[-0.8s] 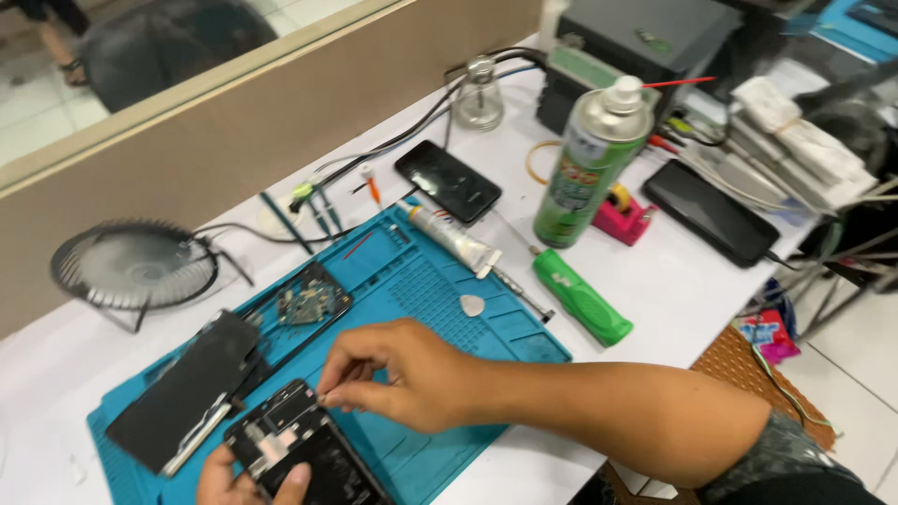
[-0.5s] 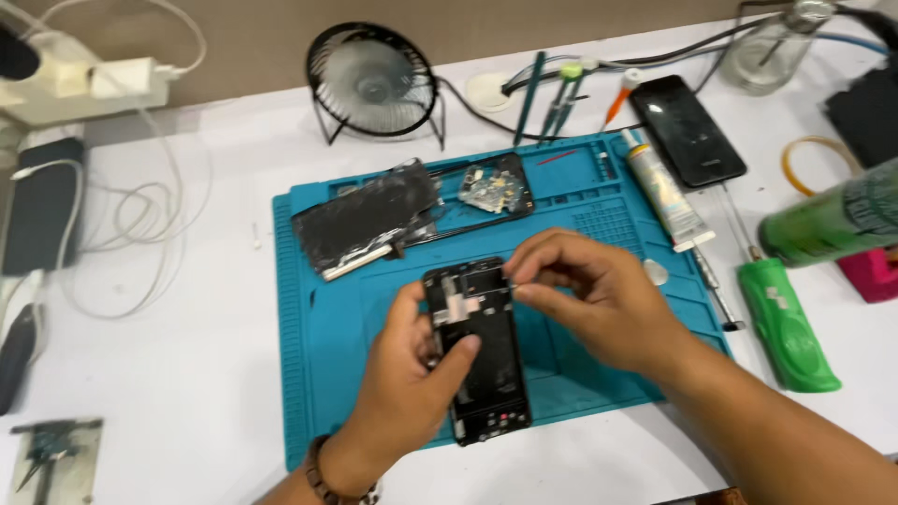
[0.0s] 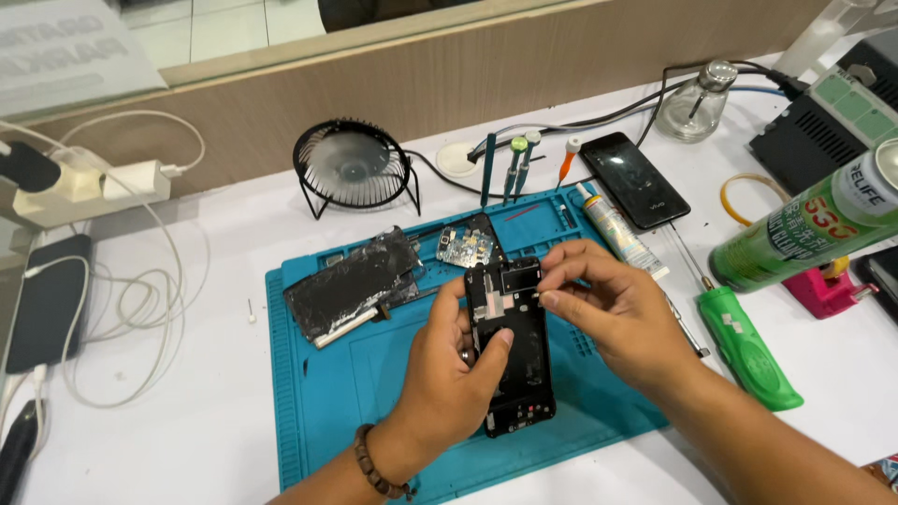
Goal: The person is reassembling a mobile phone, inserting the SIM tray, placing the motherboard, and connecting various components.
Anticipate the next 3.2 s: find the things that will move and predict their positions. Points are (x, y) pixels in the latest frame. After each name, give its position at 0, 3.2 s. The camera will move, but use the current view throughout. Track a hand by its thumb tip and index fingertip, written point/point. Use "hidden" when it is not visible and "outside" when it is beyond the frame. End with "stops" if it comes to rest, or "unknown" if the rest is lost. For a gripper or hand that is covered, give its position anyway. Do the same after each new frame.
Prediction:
left hand: (512, 335)/(501, 291) (499, 347)/(457, 303)

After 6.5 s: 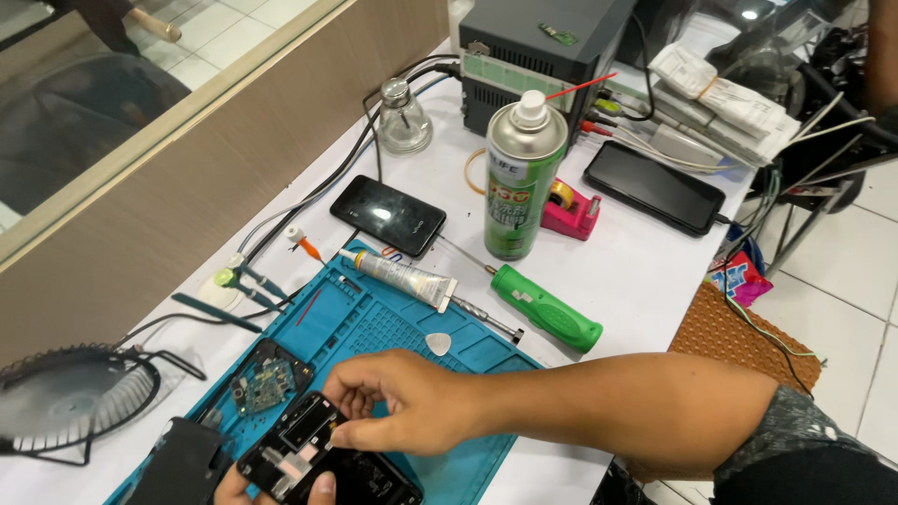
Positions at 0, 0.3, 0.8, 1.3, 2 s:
black phone chassis: (326, 463) (314, 483) (318, 483) (270, 489) outside
right hand: (336, 448)/(336, 431) (343, 443)/(320, 426) (342, 434)/(346, 430) (348, 367)/(332, 351) (327, 444)/(310, 430)

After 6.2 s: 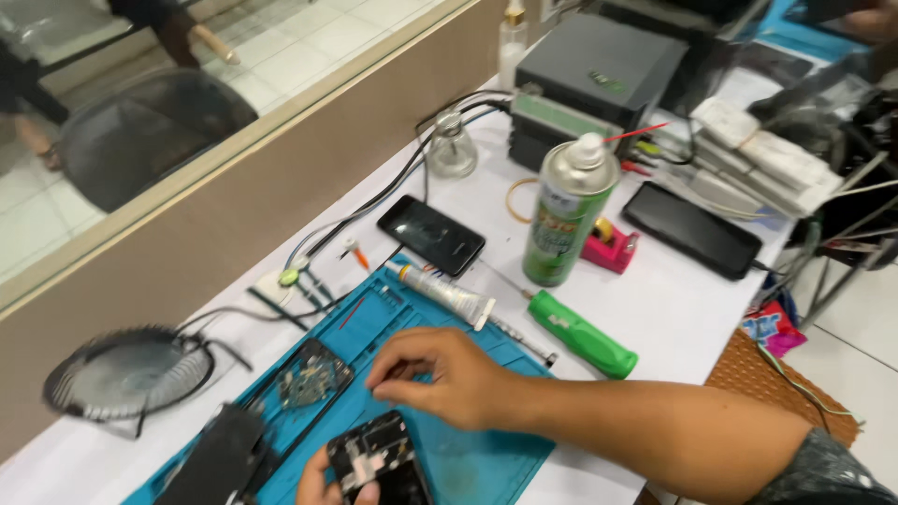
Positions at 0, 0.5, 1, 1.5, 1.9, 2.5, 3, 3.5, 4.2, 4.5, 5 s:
black phone chassis: (382, 470) (377, 504) (380, 502) outside outside outside outside (322, 471) (333, 462) (333, 455) (347, 479)
tiny rectangular earpiece speaker: hidden (371, 399) (353, 416) (345, 432) hidden hidden hidden hidden hidden hidden hidden
left hand: (378, 483)/(348, 453) (365, 489)/(356, 436) (366, 487)/(354, 432) (364, 490)/(357, 430) (362, 490)/(356, 428) (363, 492)/(362, 434) (361, 495)/(364, 434) (293, 481)/(268, 450) (251, 480)/(265, 464) (262, 480)/(265, 458) (296, 482)/(300, 487)
right hand: (376, 395)/(372, 392) (386, 400)/(376, 394) (366, 419)/(353, 417) (358, 432)/(351, 434) (357, 437)/(350, 436) (368, 431)/(361, 429) (374, 435)/(352, 412) (374, 464)/(361, 446) (385, 438)/(381, 443) (384, 433)/(380, 438) (382, 463)/(363, 445)

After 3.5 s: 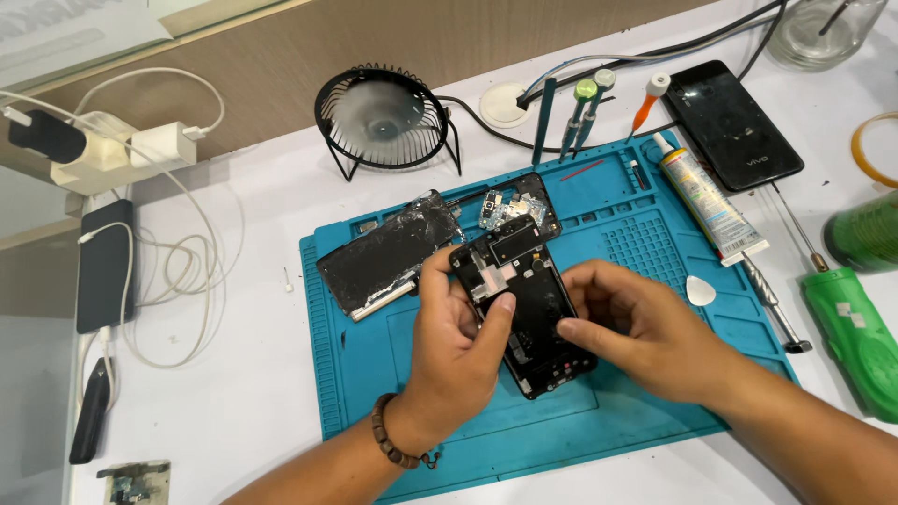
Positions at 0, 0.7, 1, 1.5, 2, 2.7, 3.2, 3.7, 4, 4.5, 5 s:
black phone chassis: (523, 310) (535, 309) (542, 303) (549, 331) (540, 280) (547, 278) (553, 296) (562, 295) (559, 289) (553, 288) (557, 273)
left hand: (512, 305)/(491, 263) (479, 282)/(487, 275) (488, 288)/(488, 269) (511, 307)/(508, 313) (485, 283)/(485, 269) (486, 291)/(493, 266) (501, 311)/(506, 291) (510, 312)/(508, 281) (477, 294)/(494, 281) (468, 286)/(476, 272) (488, 298)/(485, 269)
right hand: (566, 331)/(555, 308) (584, 315)/(572, 315) (592, 310)/(580, 312) (585, 337)/(566, 309) (618, 282)/(609, 276) (627, 279)/(617, 269) (615, 305)/(612, 280) (615, 297)/(622, 289) (615, 294)/(630, 293) (612, 293)/(628, 293) (618, 282)/(646, 286)

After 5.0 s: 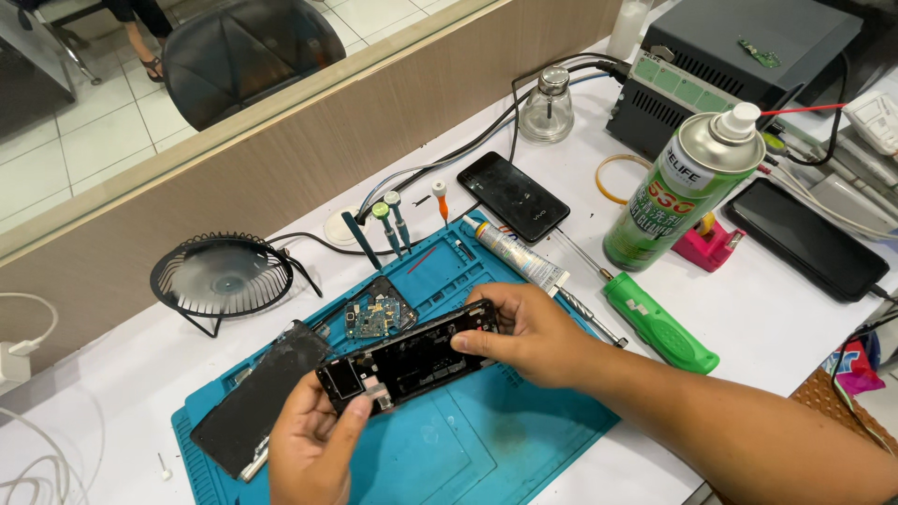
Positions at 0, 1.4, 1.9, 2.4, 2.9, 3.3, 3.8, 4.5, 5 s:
black phone chassis: (410, 361) (386, 404) (376, 466) (391, 461) (381, 470) stops
black phone display panel: (260, 397) (260, 397) (260, 397) (260, 397) (270, 382) (232, 386) (195, 410) (167, 432) (180, 434)
left hand: (363, 405)/(357, 377) (338, 421)/(331, 376) outside/(290, 448) outside/(260, 458) (259, 453)/(219, 391) (217, 448)/(182, 397) (174, 458)/(146, 430) (145, 470)/(119, 451) outside/(323, 472)
right hand: (455, 351)/(479, 346) (450, 430)/(424, 352) (450, 494)/(413, 409) (460, 490)/(420, 404) (442, 463)/(403, 390) (441, 451)/(406, 390) (422, 401)/(407, 367) (298, 504)/outside (368, 346)/(369, 306)

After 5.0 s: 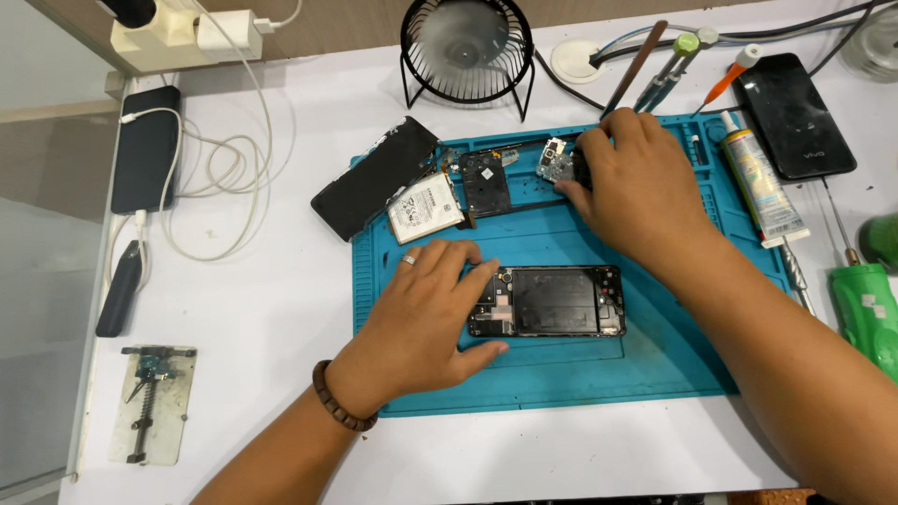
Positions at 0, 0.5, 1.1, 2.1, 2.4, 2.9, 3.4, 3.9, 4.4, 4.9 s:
black phone chassis: (546, 302) (539, 303) (552, 288) (569, 279) (578, 282) (582, 287) (587, 290) (590, 291) stops
blue phone motherboard: (561, 161) (577, 159) (611, 241) (603, 248) (592, 252) (591, 257) (592, 262) (594, 264) stops
left hand: (505, 358)/(495, 274) (501, 347)/(489, 280) (502, 301)/(503, 236) (551, 286)/(546, 226) (557, 294)/(549, 216) (565, 302)/(557, 221) (567, 304)/(565, 232) (566, 302)/(571, 243) stops
right hand: (563, 192)/(591, 152) (583, 188)/(593, 148) (622, 261)/(622, 232) (640, 258)/(642, 239) (625, 264)/(631, 243) (624, 266)/(635, 243) (623, 263)/(634, 248) (622, 269)/(643, 252) (623, 271)/(644, 257) (621, 272)/(646, 262)

